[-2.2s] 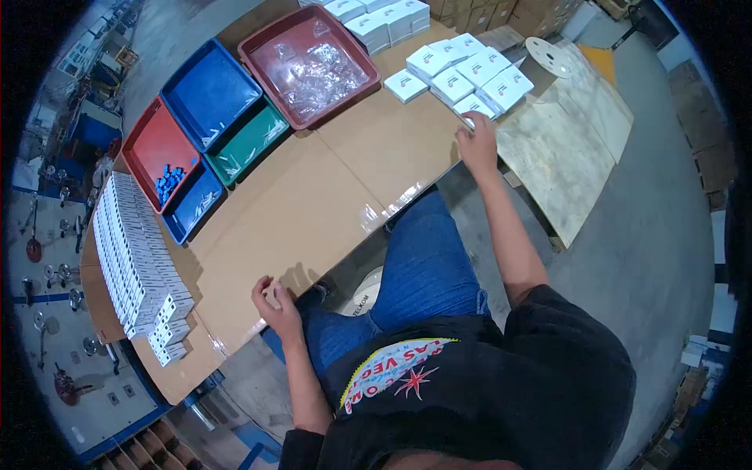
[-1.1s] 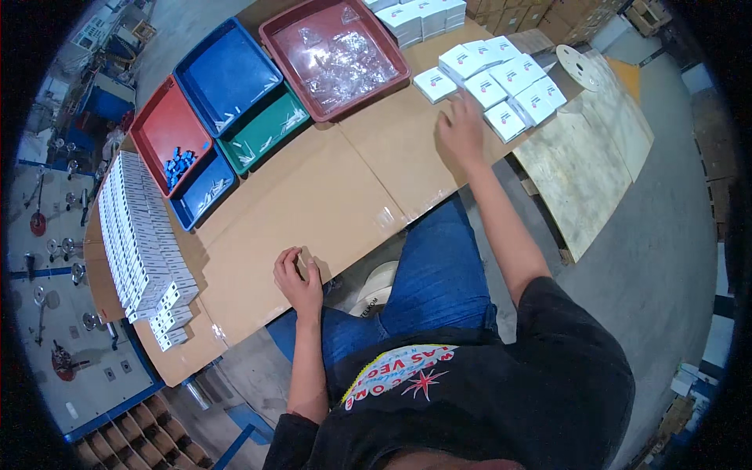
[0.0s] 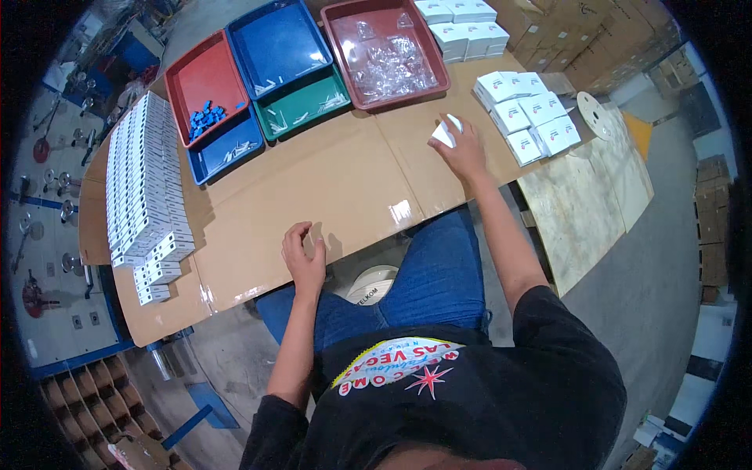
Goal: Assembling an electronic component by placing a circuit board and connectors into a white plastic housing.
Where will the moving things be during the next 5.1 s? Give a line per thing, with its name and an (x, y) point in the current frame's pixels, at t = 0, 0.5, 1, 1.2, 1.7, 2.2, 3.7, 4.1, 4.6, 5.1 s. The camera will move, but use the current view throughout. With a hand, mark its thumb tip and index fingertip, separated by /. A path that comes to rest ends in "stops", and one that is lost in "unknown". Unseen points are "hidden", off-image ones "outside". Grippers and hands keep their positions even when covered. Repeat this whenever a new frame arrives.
white plastic housing base: (445, 133) (363, 203) (321, 231) (320, 228) hidden hidden (367, 289) (369, 307) stops
white square housing lid with logo: (448, 129) (367, 201) (324, 230) (322, 227) hidden hidden (370, 288) (370, 306) stops
left hand: (317, 237)/(308, 225) (328, 210)/(348, 187) (312, 253)/(318, 201) (310, 251)/(315, 200) unknown
right hand: (432, 141)/(446, 114) (375, 189)/(355, 176) (354, 228)/(346, 187) (358, 218)/(354, 189) (358, 214)/(354, 191) (348, 225)/(350, 220) (333, 244)/(348, 249) (330, 269)/(343, 268) stops

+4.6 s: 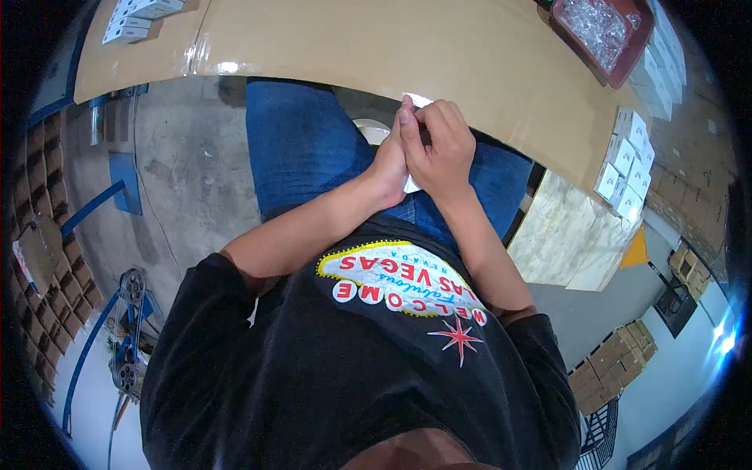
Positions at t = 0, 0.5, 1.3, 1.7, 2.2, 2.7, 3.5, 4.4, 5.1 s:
white plastic housing base: (410, 184) (412, 185) (425, 163) (421, 149) (419, 147) (417, 144) (429, 167) (417, 156) (412, 164)
white square housing lid with logo: (415, 184) (417, 185) (432, 159) (428, 149) (424, 146) (422, 146) (432, 167) (423, 160) (419, 167)
left hand: (399, 100)/(436, 116) (402, 107)/(431, 121) (406, 104)/(453, 124) (404, 106)/(447, 119) (419, 133)/(430, 123) (404, 128)/(419, 131) (412, 178)/(421, 158) (417, 180)/(414, 146) (420, 189)/(420, 161)
right hand: (399, 116)/(418, 126) (398, 113)/(417, 127) (444, 106)/(446, 107) (452, 109)/(452, 107) (453, 106)/(455, 112) (447, 104)/(453, 108) (434, 107)/(454, 119) (441, 127)/(470, 141) (432, 133)/(466, 149)

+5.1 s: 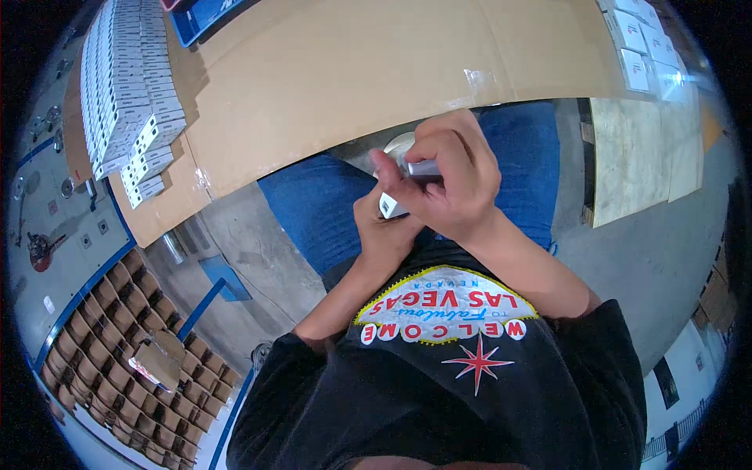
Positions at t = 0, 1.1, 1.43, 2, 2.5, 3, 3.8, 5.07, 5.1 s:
white plastic housing base: (396, 194) (399, 209) (399, 224) (422, 231) (416, 185) (417, 181) (407, 160) (399, 166) (400, 165)
white square housing lid with logo: (404, 193) (406, 208) (405, 223) (428, 226) (421, 178) (422, 177) (417, 168) stops
left hand: (431, 204)/(416, 178) (376, 206)/(405, 160) (341, 169)/(421, 138) (366, 187)/(424, 171) (365, 169)/(422, 149) (398, 154)/(426, 150) (421, 178)/(399, 146) (432, 199)/(418, 165) (433, 198)/(420, 168)
right hand: (384, 164)/(419, 160) (382, 164)/(407, 158) (366, 185)/(389, 169) (396, 222)/(406, 193) (397, 106)/(404, 124) (394, 104)/(413, 129) (426, 107)/(410, 114) (415, 183)/(395, 114) (412, 184)/(394, 114)

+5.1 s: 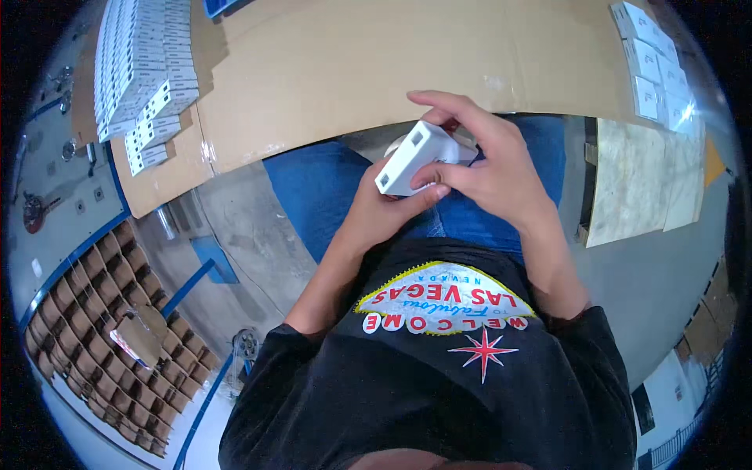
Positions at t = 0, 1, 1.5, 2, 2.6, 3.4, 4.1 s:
white plastic housing base: (414, 159) (415, 166) (411, 182) (413, 184) (410, 190) (406, 192) (414, 214)
white square housing lid with logo: (434, 160) (429, 178) (423, 185) (422, 185) (418, 188) (415, 188) (424, 205)
left hand: (440, 196)/(431, 165) (377, 146)/(428, 115) (372, 159)/(416, 123) (354, 158)/(382, 137) (385, 157)/(415, 135) (376, 162)/(408, 148) (393, 142)/(425, 137)
right hand: (425, 178)/(416, 107) (399, 166)/(413, 155) (386, 169)/(405, 162) (384, 172)/(401, 162) (383, 179)/(395, 167) (384, 181)/(398, 173) (381, 181)/(400, 179)

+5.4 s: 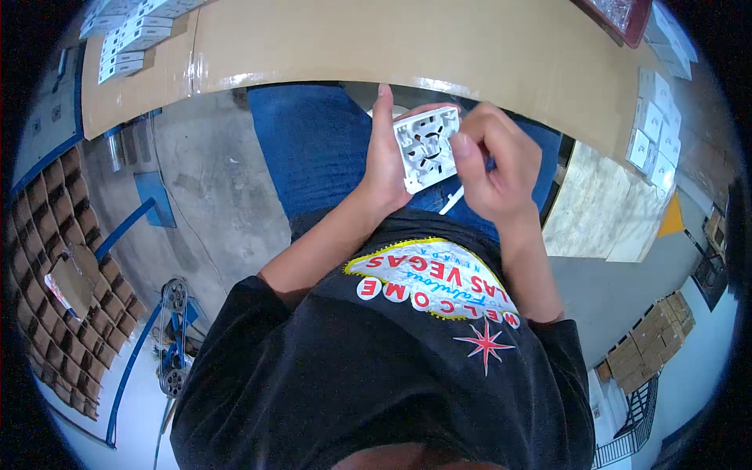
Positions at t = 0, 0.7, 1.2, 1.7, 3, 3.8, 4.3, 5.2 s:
white plastic housing base: (428, 148) (391, 47) (392, 25) stops
white square housing lid with logo: (455, 197) (482, 48) (481, 29) stops
small clear plastic parts bag: hidden hidden hidden hidden hidden hidden (618, 9) (509, 43)
left hand: (376, 87)/(453, 105) (370, 28)/(368, 11) (382, 50)/outside outside (362, 32)/(371, 33) (324, 9)/(311, 4) (324, 10)/(311, 5) (500, 43)/(494, 49)
right hand: (444, 137)/(465, 149) (486, 39)/(502, 56) (515, 60)/(523, 42) (510, 62)/(516, 45) (485, 57)/(504, 45) (625, 5)/outside (622, 11)/(622, 9) (518, 49)/(515, 38)

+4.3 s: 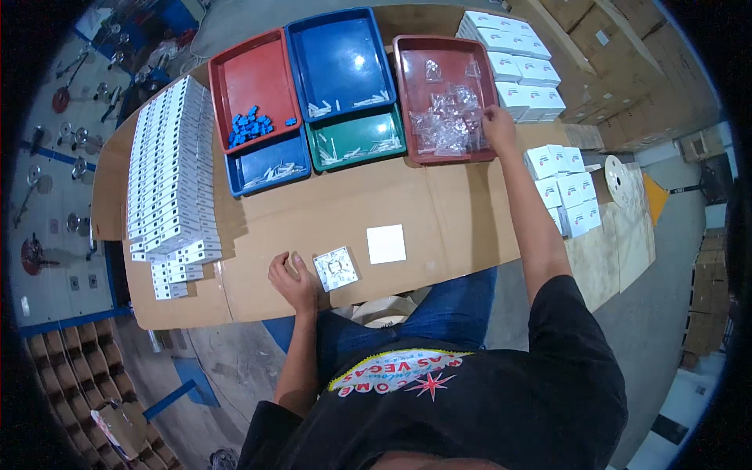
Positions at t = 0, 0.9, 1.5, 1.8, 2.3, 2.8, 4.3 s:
small clear plastic parts bag: (482, 116) (395, 255) (379, 262) (374, 266) (367, 269) (367, 266) (360, 269)
left hand: (295, 258)/(287, 255) (387, 261)/(389, 263) (371, 262)/(358, 250) (366, 262)/(366, 256) (362, 262)/(362, 256) (374, 271)/(367, 248) (374, 270)/(363, 247)
right hand: (485, 116)/(485, 112) (401, 254)/(399, 246) (390, 253)/(385, 249) (385, 261)/(383, 256) (378, 265)/(377, 255) (381, 266)/(381, 260) (377, 265)/(373, 260)

